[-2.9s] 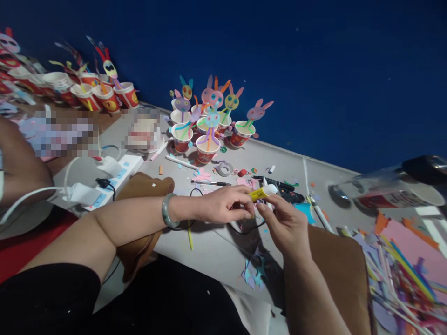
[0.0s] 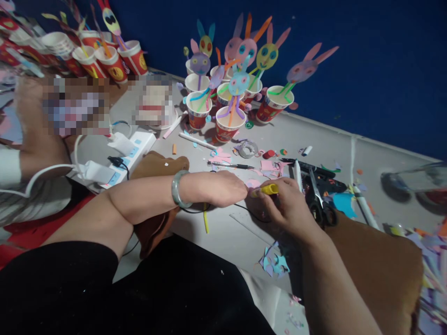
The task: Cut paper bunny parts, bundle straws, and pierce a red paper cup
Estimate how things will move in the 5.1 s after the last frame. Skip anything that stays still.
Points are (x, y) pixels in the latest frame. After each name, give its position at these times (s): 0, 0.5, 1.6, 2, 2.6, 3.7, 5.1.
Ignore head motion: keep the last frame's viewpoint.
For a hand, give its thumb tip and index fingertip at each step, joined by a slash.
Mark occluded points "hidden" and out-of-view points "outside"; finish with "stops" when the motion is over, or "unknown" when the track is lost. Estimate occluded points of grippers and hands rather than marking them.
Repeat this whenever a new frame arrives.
yellow marker with white cap: (268, 189) (279, 189) (280, 189) (275, 189) (268, 188) (276, 188) (333, 176)
right hand: (262, 194)/(260, 192) (270, 190)/(271, 189) (269, 190)/(271, 188) (266, 191)/(268, 191) (258, 191)/(259, 190) (265, 189)/(267, 187) (318, 177)/(322, 170)

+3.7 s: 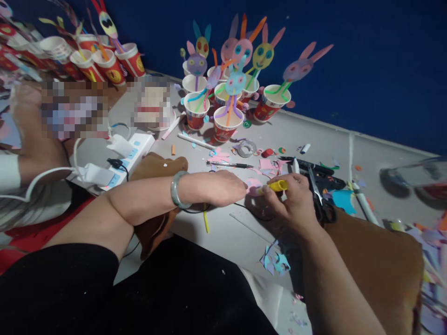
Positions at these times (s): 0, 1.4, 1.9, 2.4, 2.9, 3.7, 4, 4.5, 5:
yellow marker with white cap: (275, 186) (330, 173) (289, 182) (287, 178) stops
left hand: (228, 193)/(235, 197) (228, 190)/(232, 194) (233, 188)/(234, 192) (235, 187)/(236, 191) (236, 187)/(236, 191) (258, 181)/(257, 185) (258, 184)/(257, 188) (265, 176)/(253, 181) (255, 175)/(253, 178)
right hand: (264, 188)/(266, 186) (315, 174)/(319, 167) (279, 182)/(283, 179) (280, 178)/(284, 178) (276, 178)/(283, 175) (258, 191)/(262, 187) (261, 187)/(266, 188) (267, 183)/(269, 188) (269, 182)/(271, 186)

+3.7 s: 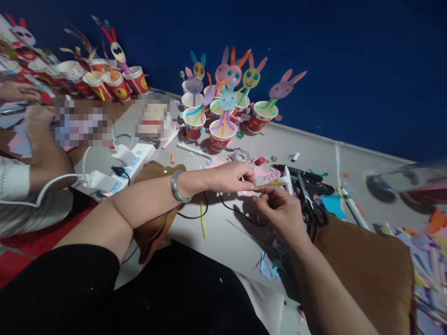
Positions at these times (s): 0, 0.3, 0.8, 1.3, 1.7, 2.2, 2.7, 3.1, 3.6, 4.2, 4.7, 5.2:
pink paper bunny face cutout: (247, 193) (249, 193) (246, 191) (246, 191) (248, 186) stops
left hand: (251, 187)/(250, 190) (251, 189)/(250, 193) (257, 182)/(246, 187) (248, 181)/(246, 185) (230, 193)/(231, 198) (226, 195)/(233, 199) (225, 195)/(232, 200) (225, 196)/(232, 200) (226, 197)/(237, 199) stops
right hand: (250, 196)/(255, 192) (253, 192)/(259, 193) (259, 189)/(262, 194) (261, 188)/(263, 192) (252, 192)/(254, 197) (247, 190)/(253, 198) (246, 190)/(254, 200) (247, 191)/(254, 200) (247, 191)/(254, 200) (248, 192)/(252, 199) (250, 192)/(255, 196) (256, 208)/(251, 202)

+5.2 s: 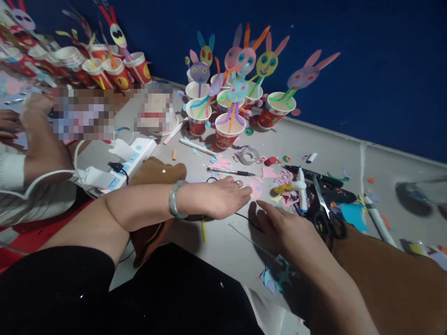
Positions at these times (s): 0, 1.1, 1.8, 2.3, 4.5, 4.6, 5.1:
left hand: (232, 200)/(241, 202) (242, 191)/(238, 195) (232, 190)/(235, 195) (233, 194)/(241, 197) (259, 134)/(259, 137) (258, 134)/(258, 136) (257, 127)/(257, 130)

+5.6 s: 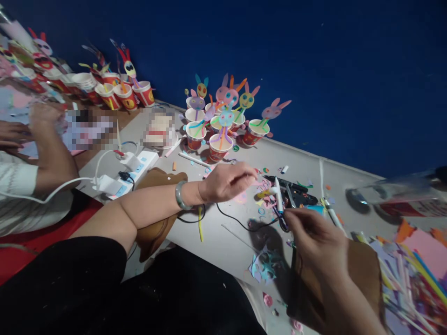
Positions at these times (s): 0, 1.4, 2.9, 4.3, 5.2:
black gel pen: hidden (319, 213) (361, 206) (272, 210) (268, 210)
left hand: (254, 178)/(256, 180) (251, 240)/(247, 239) (240, 223)/(242, 225) (237, 245)/(244, 215) (238, 239)/(241, 213)
right hand: (285, 214)/(285, 212) (299, 202)/(313, 202) (328, 184)/(374, 199) (256, 203)/(260, 202) (252, 203)/(254, 202)

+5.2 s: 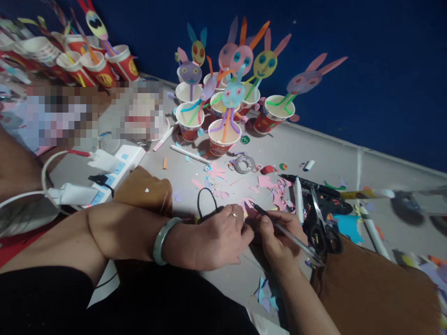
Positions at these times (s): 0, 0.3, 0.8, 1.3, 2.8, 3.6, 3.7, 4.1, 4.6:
right hand: (262, 215)/(264, 212) (256, 216)/(258, 213) (255, 216)/(257, 213) (254, 216)/(254, 213) (256, 215)/(258, 213) stops

